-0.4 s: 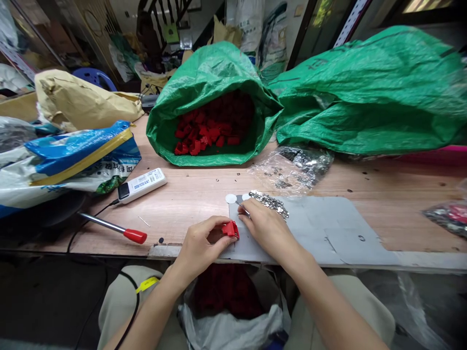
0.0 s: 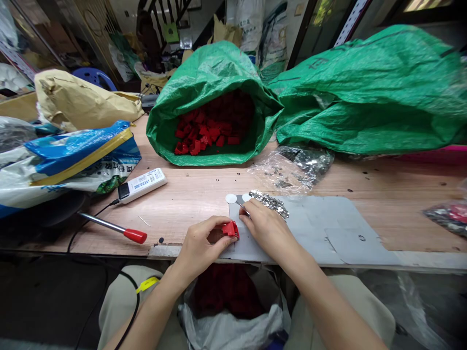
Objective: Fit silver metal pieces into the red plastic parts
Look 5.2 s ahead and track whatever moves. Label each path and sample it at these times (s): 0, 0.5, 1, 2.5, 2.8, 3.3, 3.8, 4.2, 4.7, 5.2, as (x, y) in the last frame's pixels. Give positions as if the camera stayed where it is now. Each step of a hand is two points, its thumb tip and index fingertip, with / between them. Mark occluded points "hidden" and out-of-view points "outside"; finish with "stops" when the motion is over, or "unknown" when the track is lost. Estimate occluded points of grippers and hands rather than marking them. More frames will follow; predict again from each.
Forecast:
small yellow-handled screwdriver: (244, 210) (250, 214) (256, 211) (255, 215) (257, 219) (258, 221) (265, 233) (259, 234) (249, 234) (254, 235)
left hand: (234, 237)/(233, 224) (233, 236)/(232, 224) (230, 230)/(224, 215) (226, 232)/(226, 217) (226, 232)/(226, 217) (228, 235)/(229, 222) (231, 238)/(237, 223) stops
right hand: (243, 215)/(242, 216) (247, 218)/(244, 222) (232, 210)/(236, 214) (236, 216)/(239, 226) (238, 224)/(243, 235) (242, 227)/(246, 234) (258, 236)/(250, 232) (256, 236)/(250, 239) (254, 236)/(251, 241) (253, 236)/(254, 243)

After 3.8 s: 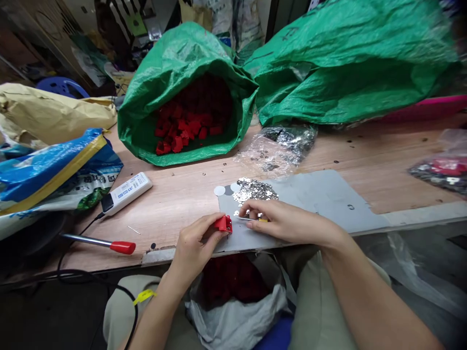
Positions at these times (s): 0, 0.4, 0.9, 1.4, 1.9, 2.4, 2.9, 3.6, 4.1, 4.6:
red plastic part: (224, 225) (224, 224) (224, 225) (225, 225) (224, 225) (225, 225) (194, 212) (188, 218) hidden hidden
small yellow-handled screwdriver: (255, 220) (249, 222) (240, 223) (245, 223) (240, 223) (246, 225) (228, 223) (204, 211) (200, 159) (197, 129)
left hand: (222, 231)/(226, 215) (223, 232)/(225, 215) (223, 231)/(226, 216) (223, 232)/(227, 216) (221, 231)/(224, 216) (224, 231)/(228, 216) (186, 205)/(197, 216) (179, 208)/(192, 220) unknown
right hand: (248, 224)/(241, 221) (247, 223)/(241, 228) (245, 224)/(243, 229) (245, 225)/(245, 231) (244, 227)/(245, 230) (242, 225)/(244, 230) (222, 221)/(210, 201) (200, 221)/(193, 211) (189, 140)/(185, 131) (189, 135)/(197, 142)

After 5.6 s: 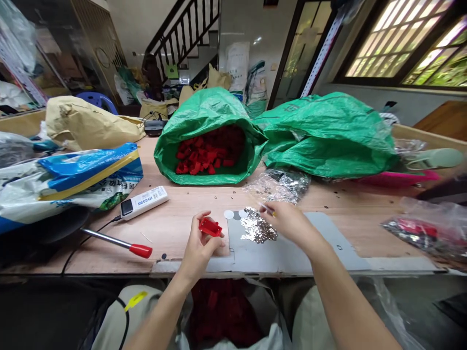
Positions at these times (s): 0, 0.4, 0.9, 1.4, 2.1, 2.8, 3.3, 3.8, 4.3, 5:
red plastic part: (210, 227) (213, 225) (211, 221) (223, 231) (223, 234) (223, 237) (223, 235) (229, 245) stops
small yellow-handled screwdriver: (266, 208) (262, 189) (247, 215) (245, 225) (243, 227) (236, 226) (246, 223) (253, 232) (250, 234) (248, 234)
left hand: (221, 234)/(211, 215) (220, 236)/(213, 211) (218, 226)/(213, 216) (227, 235)/(224, 227) (226, 239)/(227, 229) (225, 239)/(228, 229) (229, 243)/(227, 231) (232, 251)/(235, 242) stops
right hand: (265, 213)/(264, 216) (262, 193)/(261, 195) (235, 215)/(238, 213) (230, 222)/(232, 222) (233, 227)/(228, 224) (230, 227)/(232, 237) (241, 221)/(240, 226) (246, 233)/(246, 238) (246, 236)/(245, 240) (236, 240)/(239, 239)

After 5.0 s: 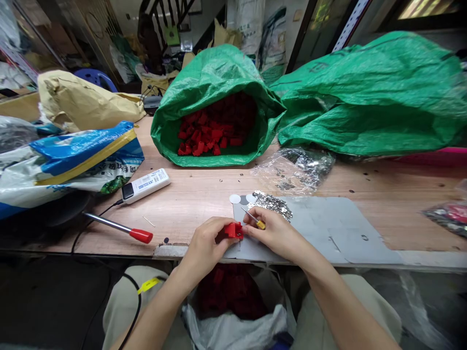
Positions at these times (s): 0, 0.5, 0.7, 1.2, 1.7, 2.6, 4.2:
red plastic part: (233, 230) (234, 230) (234, 230) (233, 230) (235, 231) (235, 230) (220, 219)
small yellow-handled screwdriver: (256, 221) (257, 219) (256, 220) (259, 224) (253, 232) (251, 231) hidden
left hand: (238, 237)/(241, 226) (237, 235)/(239, 225) (237, 236)/(239, 226) (237, 236)/(239, 226) (238, 237)/(241, 228) (239, 236)/(242, 227) (216, 212)/(222, 225)
right hand: (243, 227)/(246, 226) (242, 224)/(247, 225) (244, 225)/(249, 226) (247, 226)/(247, 229) (253, 232)/(252, 236) (250, 231)/(253, 238) (240, 229)/(221, 217)

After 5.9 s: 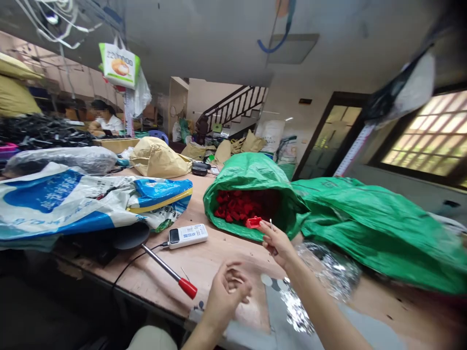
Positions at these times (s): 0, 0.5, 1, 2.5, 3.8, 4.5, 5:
red plastic part: (254, 223) (266, 301) (267, 308) (272, 308) (273, 318) stops
small yellow-handled screwdriver: (271, 224) (314, 278) (313, 270) (294, 310) (296, 318) (303, 312) (299, 315)
left hand: (253, 283)/(243, 263) (273, 311)/(268, 295) (272, 316)/(267, 298) (273, 321)/(270, 303) (277, 329)/(277, 313) (276, 329)/(271, 310) (276, 328)/(272, 309)
right hand: (257, 221)/(257, 223) (304, 280)/(300, 283) (311, 270)/(308, 270) (275, 302)/(278, 319) (288, 314)/(285, 318) (294, 310)/(288, 312) (292, 310)/(290, 317)

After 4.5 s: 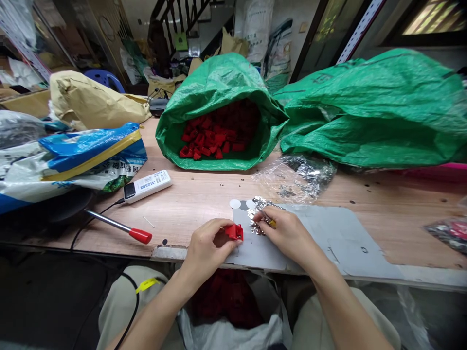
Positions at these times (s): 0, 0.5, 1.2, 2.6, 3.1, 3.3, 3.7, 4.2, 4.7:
small yellow-handled screwdriver: (269, 220) (265, 223) (263, 224) hidden hidden hidden (251, 228) (252, 230) (253, 236)
small silver metal piece: hidden hidden (250, 214) hidden hidden hidden hidden (238, 231) (241, 235)

